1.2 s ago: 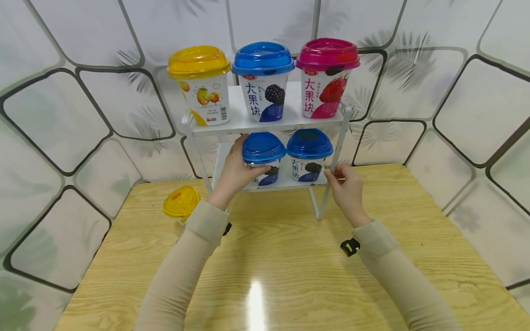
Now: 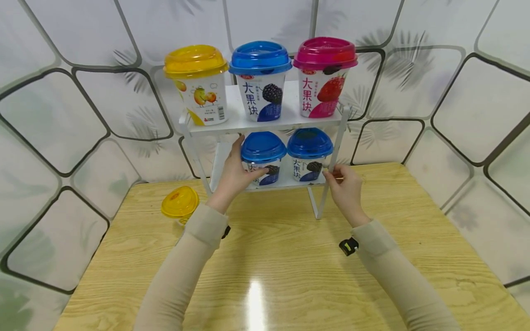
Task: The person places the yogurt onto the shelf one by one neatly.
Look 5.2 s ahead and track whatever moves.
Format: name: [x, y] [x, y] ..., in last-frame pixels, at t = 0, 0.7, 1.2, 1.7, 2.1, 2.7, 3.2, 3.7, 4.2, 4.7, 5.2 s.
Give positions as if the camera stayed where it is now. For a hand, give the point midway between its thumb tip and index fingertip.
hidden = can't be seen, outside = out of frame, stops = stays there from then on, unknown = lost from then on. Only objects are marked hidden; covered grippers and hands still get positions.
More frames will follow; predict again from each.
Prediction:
left hand: [256, 151] [254, 154] [254, 152] [245, 160] [239, 173] [226, 198] [195, 198] [175, 195] [181, 198] stops

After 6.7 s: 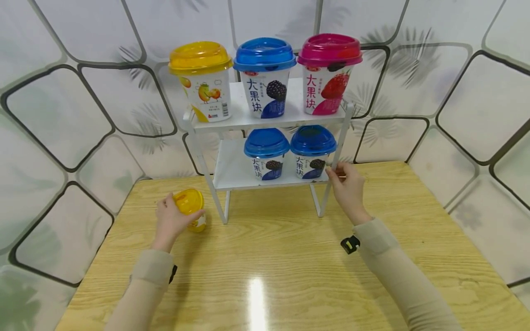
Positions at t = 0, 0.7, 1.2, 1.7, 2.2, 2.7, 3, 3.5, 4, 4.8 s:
yellow-lidded peach yogurt cup: [191, 208] [190, 206] [198, 218] [222, 218] [229, 196] [233, 182] [234, 178] [232, 173] [232, 164] [232, 159]
left hand: [187, 201] [188, 202] [198, 214] [222, 216] [227, 197] [231, 182] [232, 177] [230, 173] [228, 171] [231, 165]

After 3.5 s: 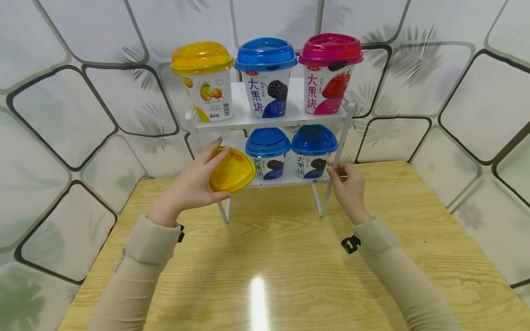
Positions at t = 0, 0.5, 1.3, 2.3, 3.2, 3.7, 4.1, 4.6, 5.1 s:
yellow-lidded peach yogurt cup: [233, 172] [233, 163] [234, 158] [230, 156] [226, 154] stops
left hand: [231, 173] [230, 170] [233, 164] [224, 152] [261, 145] [272, 141] [277, 141] [282, 140] [288, 144]

